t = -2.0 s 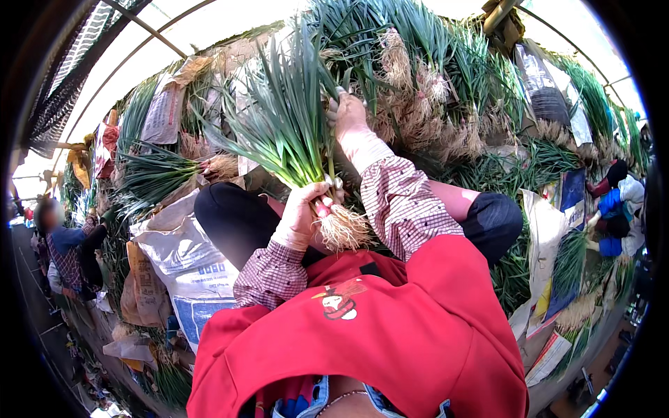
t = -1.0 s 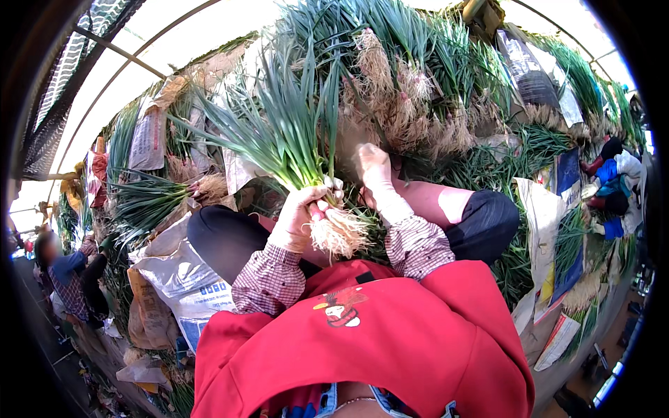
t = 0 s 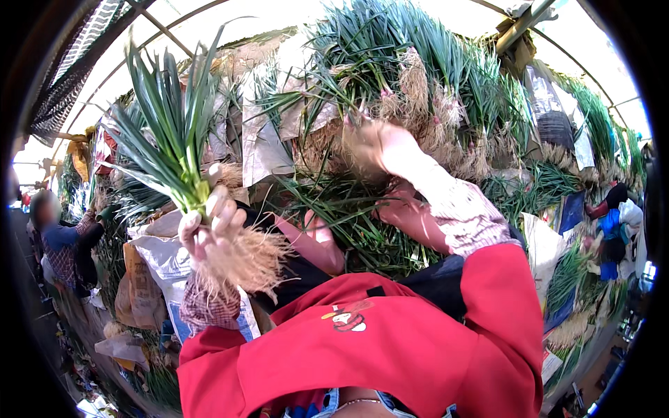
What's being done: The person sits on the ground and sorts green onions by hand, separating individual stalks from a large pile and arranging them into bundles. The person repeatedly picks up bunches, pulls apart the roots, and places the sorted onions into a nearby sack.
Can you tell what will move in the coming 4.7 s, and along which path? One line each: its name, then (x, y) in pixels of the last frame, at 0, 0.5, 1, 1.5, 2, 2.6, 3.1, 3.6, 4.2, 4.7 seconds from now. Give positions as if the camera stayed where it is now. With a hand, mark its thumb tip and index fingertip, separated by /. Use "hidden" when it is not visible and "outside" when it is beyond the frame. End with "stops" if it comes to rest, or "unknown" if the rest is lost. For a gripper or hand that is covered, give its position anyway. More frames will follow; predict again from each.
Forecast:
thick bunch of green onions: (183, 178) (270, 153) (273, 160) (251, 151) (250, 159) (309, 175) (224, 172) (222, 159) (286, 162) (300, 182)
thin green onion stalk: hidden hidden (394, 153) (517, 80) hidden hidden hidden hidden hidden hidden
left hand: (193, 218)/(211, 174) (282, 168)/(299, 155) (283, 179)/(298, 167) (258, 173)/(273, 159) (263, 173)/(278, 159) (330, 197)/(342, 192) (225, 196)/(249, 163) (229, 176)/(249, 153) (302, 181)/(318, 168) (309, 201)/(326, 194)
right hand: (362, 151)/(368, 140) (344, 128)/(362, 132) (422, 201)/(422, 196) (582, 144)/(590, 145) (326, 78)/(329, 69) (338, 167)/(347, 170) (328, 182)/(327, 175) (367, 251)/(370, 249) (349, 158)/(361, 154) (328, 169)/(339, 173)

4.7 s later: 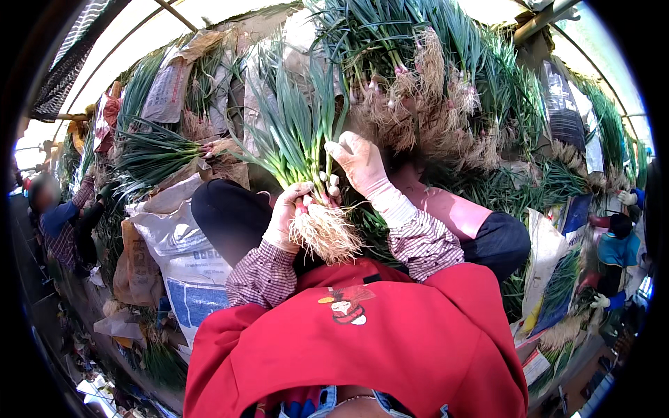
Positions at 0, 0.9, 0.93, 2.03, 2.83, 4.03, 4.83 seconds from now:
thick bunch of green onions: (300, 162) (278, 161) (280, 157) (211, 205) (181, 276) (198, 327) (189, 295)
left hand: (308, 182)/(326, 175) (275, 181)/(295, 168) (273, 177)/(292, 163) (229, 265)/(246, 240) (226, 318)/(231, 309) (259, 282)/(262, 281) (267, 307)/(271, 306)
right hand: (330, 149)/(342, 153) (406, 186)/(393, 176) (394, 192)/(388, 174) (361, 83)/(343, 78) (132, 130)/(100, 104) (309, 132)/(311, 133) (362, 221)/(360, 220)

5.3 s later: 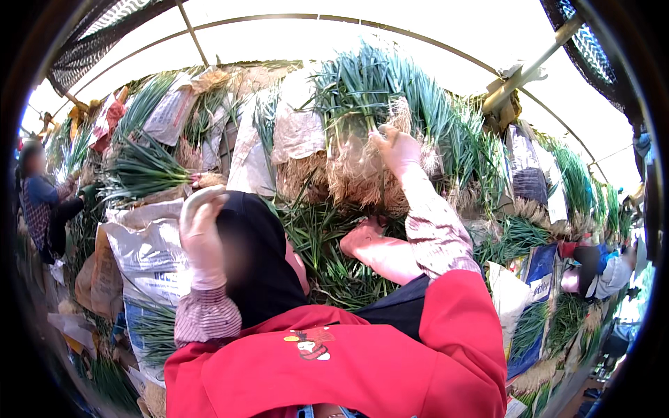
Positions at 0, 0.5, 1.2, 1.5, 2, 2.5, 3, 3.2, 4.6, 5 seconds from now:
bunch of green onions: hidden (351, 127) (328, 157) (307, 151) (303, 175) (326, 168) (321, 181) (248, 155) (315, 177) (315, 175)
single green onion stalk: hidden hidden hidden hidden hidden hidden hidden hidden (389, 160) (358, 153)
left hand: (204, 211)/(209, 197) (350, 140)/(355, 144) (332, 171)/(334, 170) (314, 162)/(321, 170) (312, 195)/(331, 199) (339, 186)/(341, 190) (329, 198)/(331, 205) (268, 163)/(275, 166) (336, 191)/(341, 197) (333, 199)/(330, 201)
right hand: (371, 138)/(379, 140) (368, 154)/(363, 156) (383, 131)/(373, 135) (391, 129)/(413, 120) (365, 176)/(362, 169) (332, 213)/(332, 205) (353, 178)/(347, 175) (357, 212)/(353, 208) (364, 179)/(356, 180) (340, 187)/(335, 195)

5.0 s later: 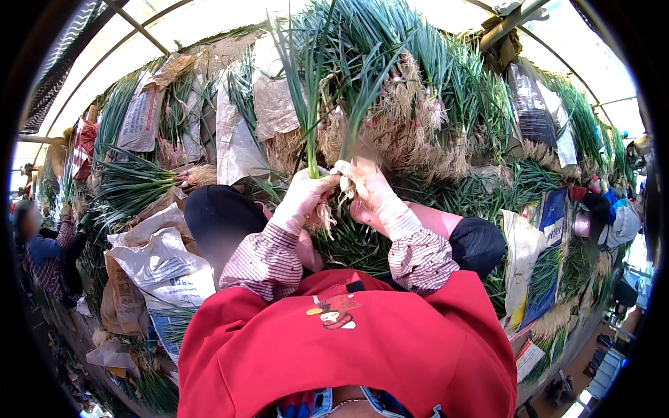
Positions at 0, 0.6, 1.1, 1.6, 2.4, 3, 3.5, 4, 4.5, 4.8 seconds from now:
bunch of green onions: (311, 152) (223, 135) (299, 119) (332, 124) (311, 158) (251, 129) (317, 126) (304, 134) (301, 141) (289, 149)
single green onion stalk: (358, 120) (465, 60) hidden hidden hidden hidden hidden hidden hidden hidden
left hand: (336, 176)/(333, 178) (236, 135)/(253, 135) (317, 130)/(334, 128) (352, 136)/(362, 140) (318, 176)/(332, 189) (265, 132)/(284, 126) (340, 139)/(348, 135) (325, 142)/(329, 141) (320, 149)/(321, 149) (315, 162)/(313, 161)
right hand: (341, 162)/(337, 171) (492, 100)/(488, 90) (391, 54)/(394, 63) (352, 182)/(352, 188) (326, 166)/(320, 170) (389, 52)/(395, 58) (355, 168)/(349, 162) (404, 101)/(414, 92) (343, 146)/(343, 138) (347, 137)/(346, 131)

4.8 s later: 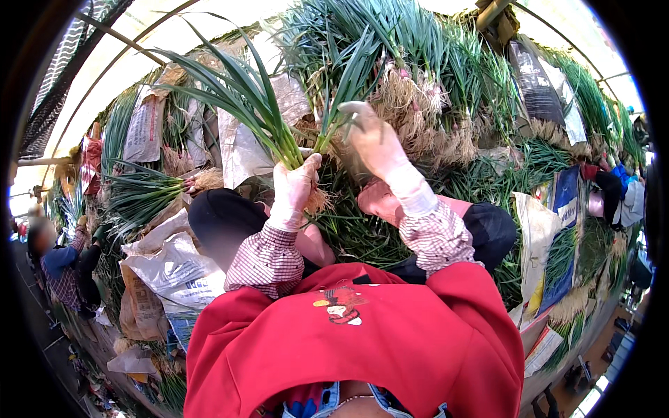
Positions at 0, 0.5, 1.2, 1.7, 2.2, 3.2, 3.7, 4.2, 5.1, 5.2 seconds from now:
bunch of green onions: (290, 144) (273, 150) (293, 176) (236, 132) (330, 135) (293, 113) (323, 116) (311, 138) (244, 140) (246, 137)
left hand: (316, 155)/(315, 155) (282, 160)/(291, 159) (312, 190)/(315, 183) (255, 144)/(282, 126) (347, 154)/(358, 154) (325, 120)/(336, 118) (348, 139)/(351, 136) (335, 154)/(343, 151) (258, 147)/(269, 141) (259, 146)/(270, 139)
right hand: (347, 128)/(346, 122) (374, 166)/(371, 165) (348, 149)/(338, 157) (402, 76)/(410, 76) (363, 127)/(357, 126) (377, 65)/(382, 73) (348, 121)/(360, 124) (335, 136)/(340, 137) outside (336, 3)/outside

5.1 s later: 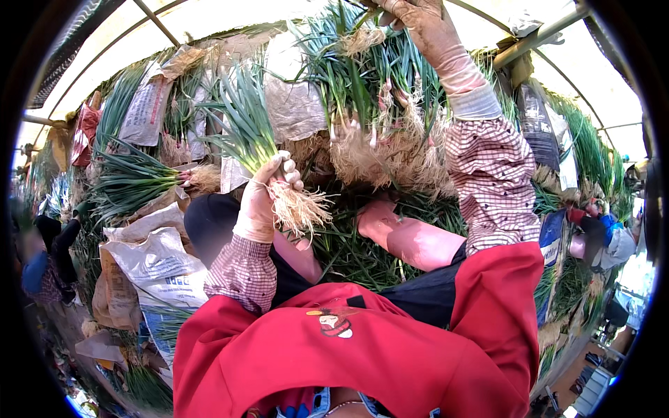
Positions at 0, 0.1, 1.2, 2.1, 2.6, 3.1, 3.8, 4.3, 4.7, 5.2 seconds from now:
bunch of green onions: (258, 148) (261, 146) (288, 120) (242, 148) (293, 125) (315, 111) (266, 147) (260, 152) (254, 117) (312, 145)
left hand: (272, 159)/(284, 154) (274, 158)/(286, 152) (309, 138)/(324, 138) (272, 170)/(281, 168) (311, 144)/(327, 137) (333, 141)/(339, 141) (259, 175)/(273, 162) (254, 181)/(266, 166) (276, 148)/(285, 142) (324, 172)/(339, 170)
right hand: (375, 20)/(362, 7) (383, 26)/(369, 12) (376, 112)/(388, 119) (363, 164)/(361, 168) (351, 86)/(361, 87) (337, 113)/(341, 116) (339, 160)/(334, 164) (300, 170)/(301, 174) (335, 96)/(343, 102) (340, 147)/(338, 155)

